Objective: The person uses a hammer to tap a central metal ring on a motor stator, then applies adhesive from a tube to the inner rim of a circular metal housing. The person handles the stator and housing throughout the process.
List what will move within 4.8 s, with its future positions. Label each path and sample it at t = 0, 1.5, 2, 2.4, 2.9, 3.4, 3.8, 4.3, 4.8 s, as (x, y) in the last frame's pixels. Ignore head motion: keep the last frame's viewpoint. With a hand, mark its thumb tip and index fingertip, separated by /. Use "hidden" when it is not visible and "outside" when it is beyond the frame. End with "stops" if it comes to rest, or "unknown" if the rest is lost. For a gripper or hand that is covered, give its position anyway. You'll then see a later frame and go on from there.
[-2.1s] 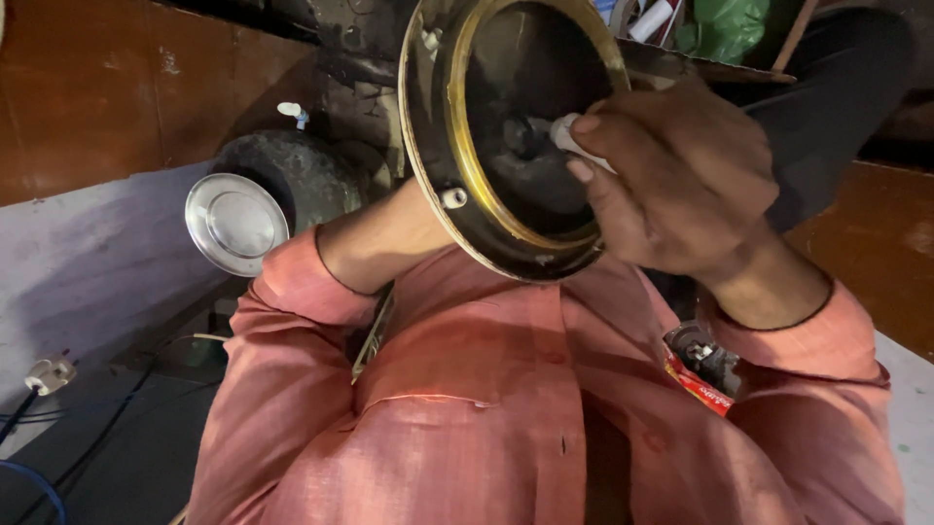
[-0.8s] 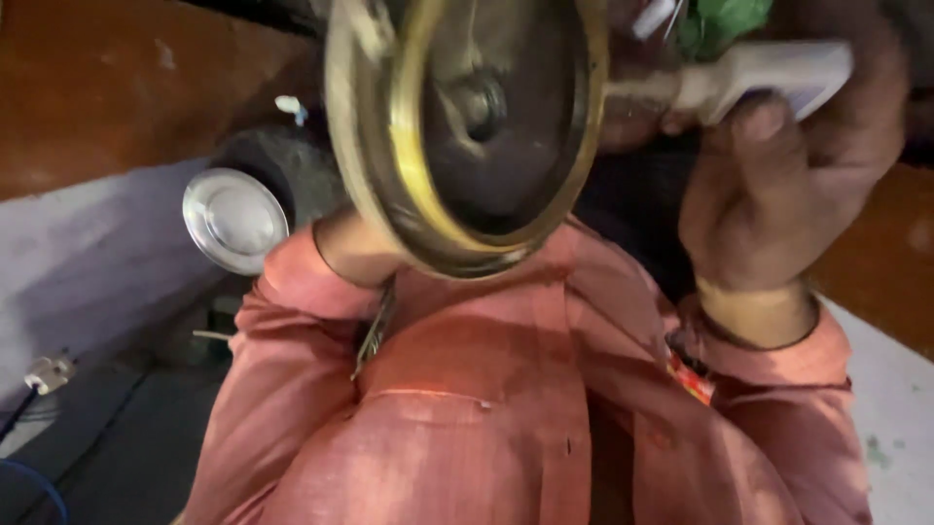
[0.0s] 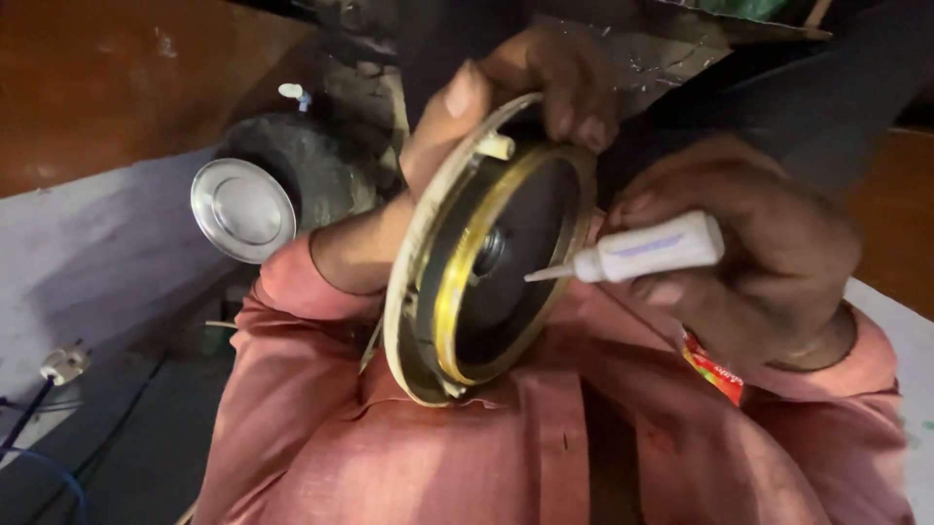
round metal housing with gold ring: (486, 251) (481, 303) (485, 303) (485, 302) (481, 291) (489, 257) (501, 245) (497, 205) (487, 168)
small white glue bottle: (645, 249) (579, 303) (579, 303) (580, 307) (574, 301) (561, 283) (577, 274) (571, 226) (596, 160)
left hand: (465, 116)/(549, 152) (468, 262)/(574, 223) (476, 253)/(580, 215) (479, 256)/(580, 218) (487, 203)/(576, 192) (492, 88)/(562, 145) (516, 56)/(563, 141) (539, 113)/(563, 86) (514, 120)/(574, 88)
right hand: (635, 281)/(637, 198) (564, 315)/(554, 260) (554, 316)/(551, 257) (560, 321)/(549, 265) (547, 300)/(546, 253) (551, 280)/(563, 251) (588, 265)/(577, 230) (564, 240)/(580, 193) (615, 171)/(600, 137)

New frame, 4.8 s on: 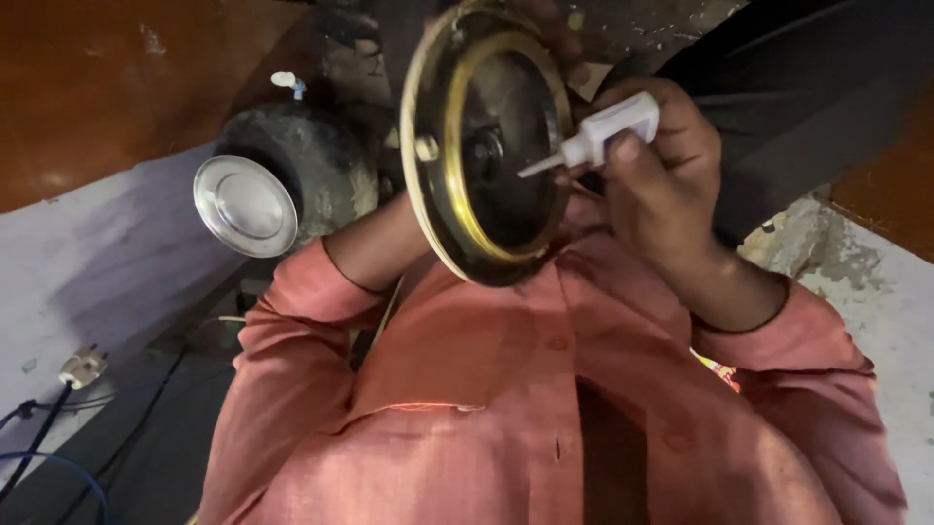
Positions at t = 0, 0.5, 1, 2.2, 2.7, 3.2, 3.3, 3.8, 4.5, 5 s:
round metal housing with gold ring: (486, 143) (488, 166) (499, 187) (521, 194) (521, 191) (512, 164) (511, 162) (526, 150) (508, 123) (508, 138)
small white glue bottle: (606, 133) (564, 188) (571, 205) (572, 225) (573, 223) (563, 212) (556, 215) (577, 189) (566, 165) (578, 153)
left hand: (513, 89)/(581, 53) (465, 72)/(588, 44) (455, 79)/(606, 67) (494, 97)/(623, 73) (492, 87)/(621, 65) (531, 93)/(614, 88) (575, 142)/(617, 100) (558, 137)/(591, 60) (540, 85)/(578, 47) (533, 100)/(575, 73)
right hand: (626, 145)/(611, 108) (558, 205)/(578, 150) (556, 222)/(585, 163) (560, 226)/(578, 184) (567, 221)/(569, 182) (556, 204)/(565, 177) (557, 212)/(562, 187) (580, 181)/(575, 154) (553, 165)/(569, 133) (565, 162)/(587, 119)

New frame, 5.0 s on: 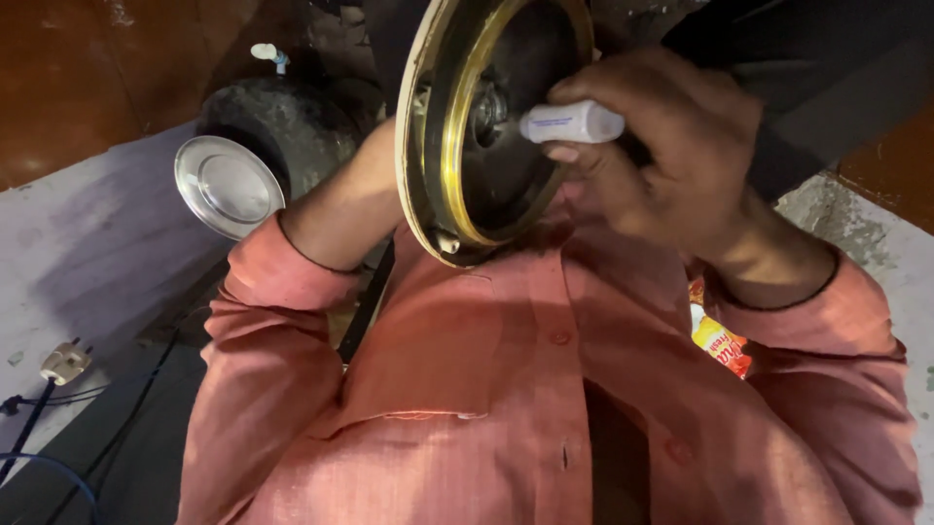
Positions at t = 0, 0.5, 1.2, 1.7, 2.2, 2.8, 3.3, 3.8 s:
round metal housing with gold ring: (493, 109) (502, 110) (498, 108) (496, 99) (481, 107) (494, 132) (500, 133) (505, 133)
small white glue bottle: (569, 122) (556, 138) (553, 133) (586, 101) (591, 110) (555, 138) (553, 149) (554, 155)
left hand: (519, 66)/(564, 35) (525, 55)/(572, 33) (542, 92)/(569, 29) (547, 99)/(566, 2) (528, 139)/(550, 35) (537, 134)/(553, 34) (534, 135)/(561, 29) (517, 96)/(572, 35)
right hand: (555, 133)/(577, 85) (541, 137)/(562, 103) (543, 130)/(553, 100) (568, 113)/(596, 61) (574, 126)/(607, 71) (553, 137)/(566, 102) (548, 138)/(554, 111) (571, 142)/(563, 116)

